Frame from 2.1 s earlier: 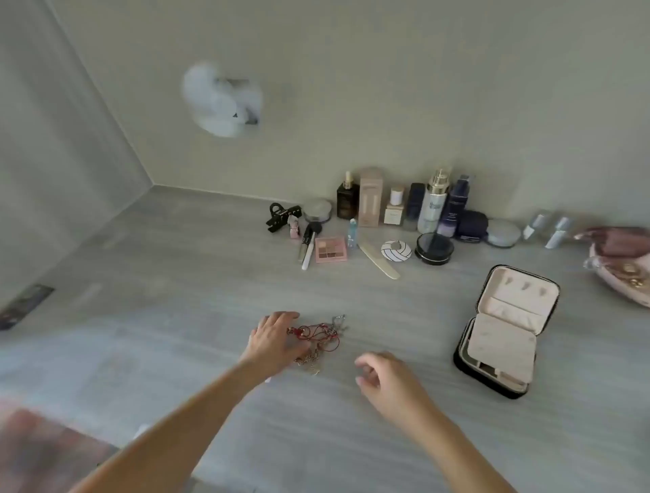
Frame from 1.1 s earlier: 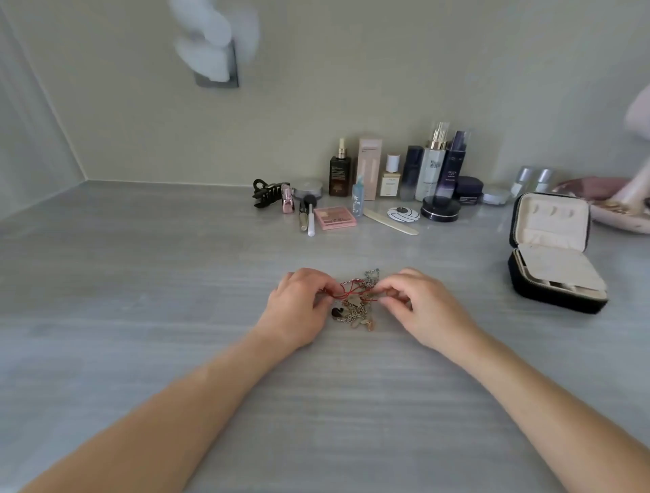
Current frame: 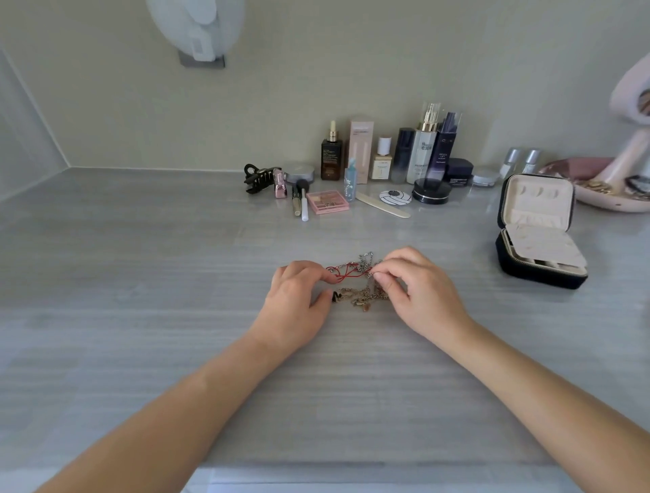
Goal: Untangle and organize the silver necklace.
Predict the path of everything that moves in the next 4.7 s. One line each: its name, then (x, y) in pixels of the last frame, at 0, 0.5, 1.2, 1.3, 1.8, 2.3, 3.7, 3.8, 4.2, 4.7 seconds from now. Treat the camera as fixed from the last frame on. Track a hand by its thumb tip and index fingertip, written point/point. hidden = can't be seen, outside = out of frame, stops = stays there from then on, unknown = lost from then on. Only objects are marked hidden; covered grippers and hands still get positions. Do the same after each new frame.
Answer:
silver necklace with pink and white charm: (372, 276) (369, 264) (371, 243) (367, 243) (368, 249) (375, 243) (370, 187) (374, 182) (383, 183) (373, 182)
tangle of red cord and gold jewelry: (351, 282) (353, 285) (352, 276) (351, 275) (353, 276) (352, 277) (329, 277) stops
left hand: (326, 288)/(338, 276) (333, 267)/(342, 260) (380, 232)/(380, 237) (372, 229)/(371, 235) (372, 245)/(374, 247) (367, 238)/(365, 240) (359, 229)/(369, 252) (356, 225)/(361, 249) (344, 213)/(355, 239) (318, 203)/(329, 224)
right hand: (379, 270)/(372, 275) (380, 258)/(370, 252) (383, 237)/(382, 227) (386, 241)/(383, 232) (373, 234)/(374, 240) (393, 213)/(392, 222) (359, 104)/(363, 117) (373, 104)/(376, 113) (413, 112)/(420, 123) (454, 128)/(453, 136)

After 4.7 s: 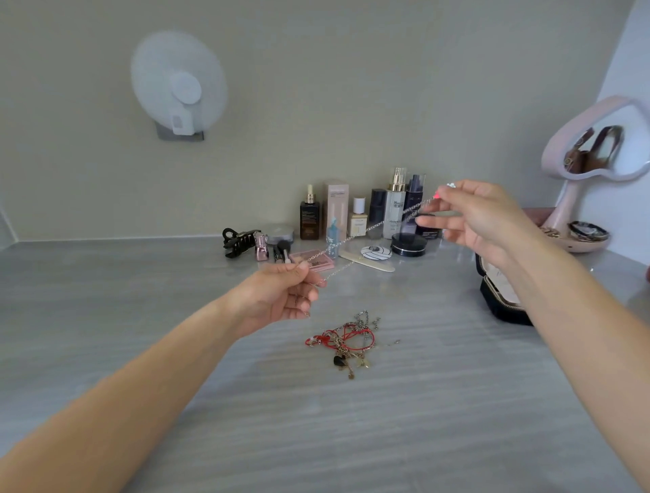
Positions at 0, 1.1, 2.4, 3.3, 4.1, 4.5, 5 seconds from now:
silver necklace with pink and white charm: (368, 240) (375, 230) (345, 288) (356, 286) (352, 296) (358, 295) (363, 319)
tangle of red cord and gold jewelry: (345, 343) (331, 337) stops
left hand: (312, 264)/(326, 284) (320, 274)/(332, 296) (346, 311)/(347, 309) (335, 315)/(339, 309) (349, 319)/(348, 318) (341, 293)/(337, 297) (331, 288)/(329, 295)
right hand: (437, 188)/(439, 195) (423, 133)/(426, 142) (347, 267)/(350, 277) (362, 266)/(364, 281) (351, 269)/(353, 283) (356, 267)/(359, 282) (357, 301)/(367, 311)

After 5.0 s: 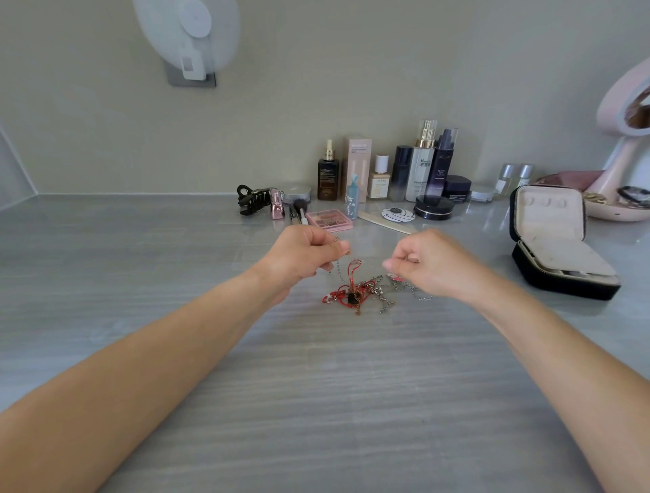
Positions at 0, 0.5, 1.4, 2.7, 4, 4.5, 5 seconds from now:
silver necklace with pink and white charm: (384, 278) (378, 245) (379, 245) (370, 261) (371, 238) (365, 224) (350, 259)
left hand: (351, 244)/(348, 251) (349, 257)/(342, 262) (366, 255)/(366, 259) (365, 253)/(373, 269) (281, 220)/(286, 234) (273, 219)/(277, 234) (263, 249)/(259, 257)
right hand: (378, 260)/(389, 270) (386, 227)/(390, 241) (389, 226)/(389, 241) (363, 252)/(367, 261) (454, 210)/(459, 212) (465, 209)/(465, 213) (435, 249)/(443, 249)

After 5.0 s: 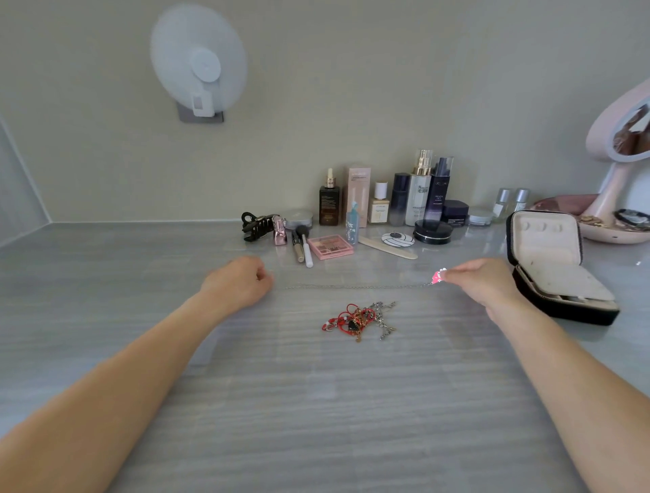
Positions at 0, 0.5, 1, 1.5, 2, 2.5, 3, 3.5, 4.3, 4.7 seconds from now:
plain silver chain necklace: (383, 318) (383, 318) (380, 317) (374, 314) (380, 322) (383, 322) (382, 323) (388, 314) (383, 293) (368, 304)
tangle of red cord and gold jewelry: (352, 321) (352, 321) (356, 322) (343, 312) (338, 322) (338, 323) (349, 325) (339, 319) stops
left hand: (266, 276)/(261, 283) (324, 280)/(320, 277) (355, 301)/(357, 305) (336, 265)/(338, 295) (345, 268)/(344, 301) (337, 301)/(340, 305) (363, 306)/(354, 304) (344, 286)/(344, 299) (352, 273)/(357, 273) (366, 274)/(374, 274)
right hand: (434, 274)/(441, 274) (403, 277)/(404, 275) (383, 297)/(367, 299) (376, 302)/(373, 306) (379, 317)/(384, 323) (383, 297)/(389, 305) (379, 300)/(390, 314) (386, 300)/(390, 304) (386, 287)/(389, 296) (357, 295)/(360, 294)

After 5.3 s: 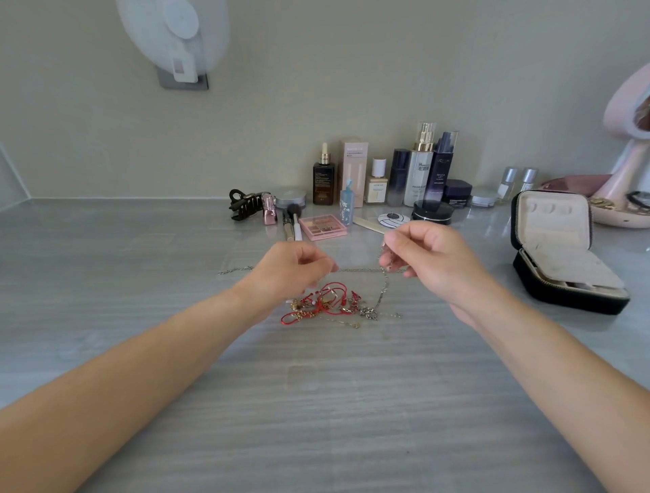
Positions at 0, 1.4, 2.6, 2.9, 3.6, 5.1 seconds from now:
plain silver chain necklace: (383, 290) (380, 265) (362, 289) (366, 263) (363, 283) (374, 257)
tangle of red cord and gold jewelry: (321, 303) (321, 303) (321, 303) (352, 297) (313, 303) (313, 303)
left hand: (331, 259)/(341, 267) (385, 305)/(399, 285) (342, 271)/(355, 254) (353, 298)/(354, 293) (347, 269)/(349, 269) (347, 246)/(338, 277)
right hand: (385, 234)/(382, 248) (379, 221)/(368, 224) (344, 287)/(349, 286) (359, 257)/(361, 260) (353, 281)/(357, 287) (390, 240)/(383, 239)

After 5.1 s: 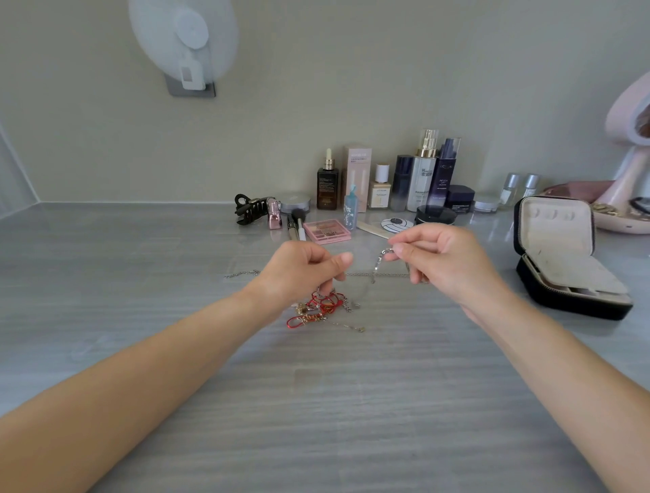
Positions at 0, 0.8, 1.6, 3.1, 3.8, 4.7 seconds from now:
plain silver chain necklace: (379, 262) (362, 286) (348, 293) (361, 258) (357, 245) (341, 260)
left hand: (352, 251)/(343, 281) (346, 254)/(357, 258) (344, 243)/(358, 251) (322, 242)/(331, 233) (282, 246)/(286, 235) (277, 261)/(284, 258)
right hand: (395, 245)/(388, 244) (380, 255)/(371, 255) (370, 317)/(368, 314) (397, 276)/(401, 282) (425, 238)/(427, 237) (405, 252)/(405, 253)

